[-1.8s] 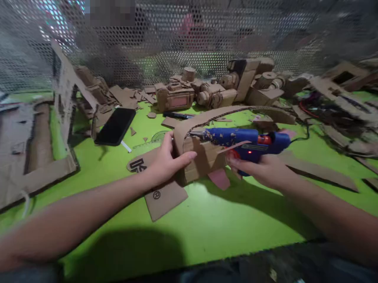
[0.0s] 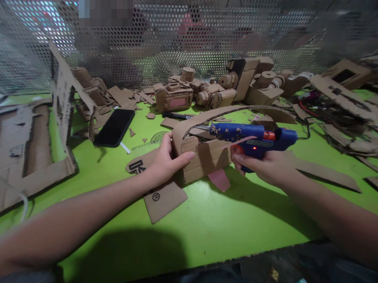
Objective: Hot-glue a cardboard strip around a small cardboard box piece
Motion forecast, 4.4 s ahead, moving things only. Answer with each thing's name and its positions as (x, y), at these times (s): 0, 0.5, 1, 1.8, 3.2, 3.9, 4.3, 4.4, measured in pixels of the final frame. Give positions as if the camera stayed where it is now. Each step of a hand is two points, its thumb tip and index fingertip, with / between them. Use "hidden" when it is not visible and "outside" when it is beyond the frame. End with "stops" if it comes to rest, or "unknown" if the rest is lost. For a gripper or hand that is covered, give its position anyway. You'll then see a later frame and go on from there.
blue hot glue gun: (257, 138) (248, 127) (247, 136) stops
cardboard box piece with long strip: (204, 154) (200, 151) (199, 145) (216, 161) (217, 164) (209, 162) stops
left hand: (198, 152)/(182, 136) (185, 137)/(176, 133) (175, 136)/(172, 126) (197, 171)/(204, 136) (202, 171)/(200, 132) (194, 185)/(208, 142) (195, 186)/(209, 144) (194, 186)/(209, 146)
right hand: (225, 156)/(236, 163) (243, 136)/(246, 133) (267, 138)/(265, 143) (182, 133)/(194, 133) (192, 132)/(196, 130) (222, 170)/(212, 161) (223, 173)/(215, 166) (222, 174)/(214, 166)

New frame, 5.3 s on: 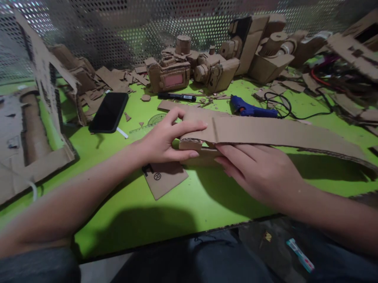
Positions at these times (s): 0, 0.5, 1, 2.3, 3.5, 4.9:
left hand: (196, 161)/(205, 126) (194, 161)/(205, 128) (193, 159)/(205, 129) (192, 157)/(205, 137) stops
right hand: (222, 151)/(213, 147) (255, 175)/(230, 152) (232, 130)/(219, 118) (198, 142)/(177, 128) (212, 148)/(201, 137) (199, 146)/(195, 129)

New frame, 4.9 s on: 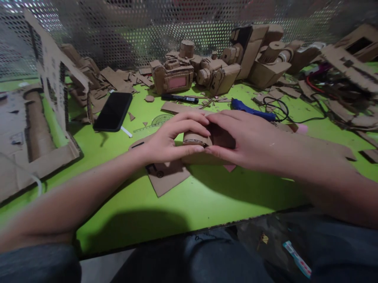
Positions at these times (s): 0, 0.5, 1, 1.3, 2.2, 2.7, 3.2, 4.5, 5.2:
cardboard box piece with long strip: (208, 147) (208, 147) (209, 146) (208, 146) (209, 146) (215, 145) (216, 147) (214, 146) (210, 145)
left hand: (202, 156)/(210, 139) (201, 152)/(211, 139) (195, 151)/(211, 137) (196, 153)/(213, 139) (195, 154)/(214, 138) (197, 154)/(213, 140) (194, 159)/(213, 138) (196, 154)/(213, 138) (196, 151)/(214, 136)
right hand: (203, 145)/(199, 130) (205, 149)/(203, 130) (199, 143)/(203, 133) (199, 142)/(201, 132) (197, 141)/(199, 128) (216, 133)/(214, 123) (212, 121)/(220, 137) (211, 141)/(201, 118) (203, 150)/(204, 135)

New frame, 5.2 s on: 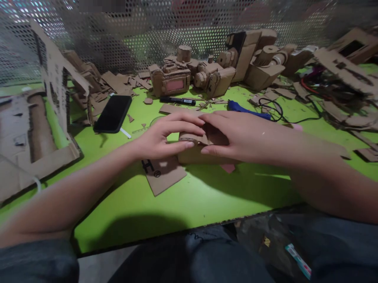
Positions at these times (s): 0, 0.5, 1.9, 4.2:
blue hot glue gun: (245, 110) (245, 110) (245, 110) (269, 109)
cardboard box piece with long strip: (206, 145) (203, 145) (199, 144) (174, 106)
left hand: (191, 150)/(208, 136) (188, 150)/(207, 136) (188, 150)/(205, 140) (160, 102)/(178, 103)
right hand: (198, 149)/(200, 135) (192, 139)/(188, 124) (191, 140)/(188, 126) (248, 123)/(249, 120)

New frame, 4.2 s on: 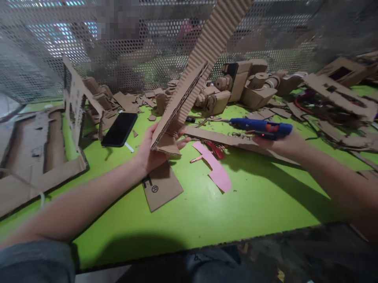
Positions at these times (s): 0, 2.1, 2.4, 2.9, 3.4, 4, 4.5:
blue hot glue gun: (263, 129) (200, 136) (218, 129) (252, 130) (233, 129) stops
cardboard box piece with long strip: (175, 124) hidden (176, 134) (201, 140) (200, 145) (202, 153) (193, 150)
right hand: (244, 141)/(246, 138) (199, 146)/(207, 142) (213, 140)/(215, 136) (250, 137)/(255, 135) (246, 113)/(247, 112) (203, 162)/(198, 130) (183, 156)/(186, 143)

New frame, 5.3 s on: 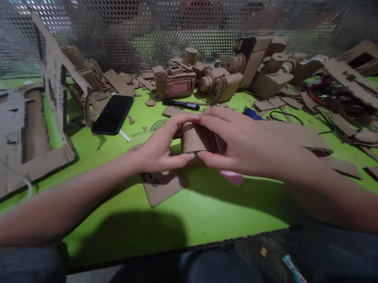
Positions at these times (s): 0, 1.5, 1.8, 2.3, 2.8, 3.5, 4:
left hand: (193, 162)/(203, 121) (188, 167)/(204, 123) (188, 169)/(205, 124) (189, 167)/(205, 123) (188, 169)/(203, 121) (190, 167)/(201, 117) (190, 162)/(202, 119)
right hand: (196, 151)/(190, 135) (200, 156)/(193, 141) (202, 157)/(192, 138) (200, 156)/(193, 142) (188, 158)/(186, 129) (197, 149)/(206, 152) (212, 150)/(210, 151)

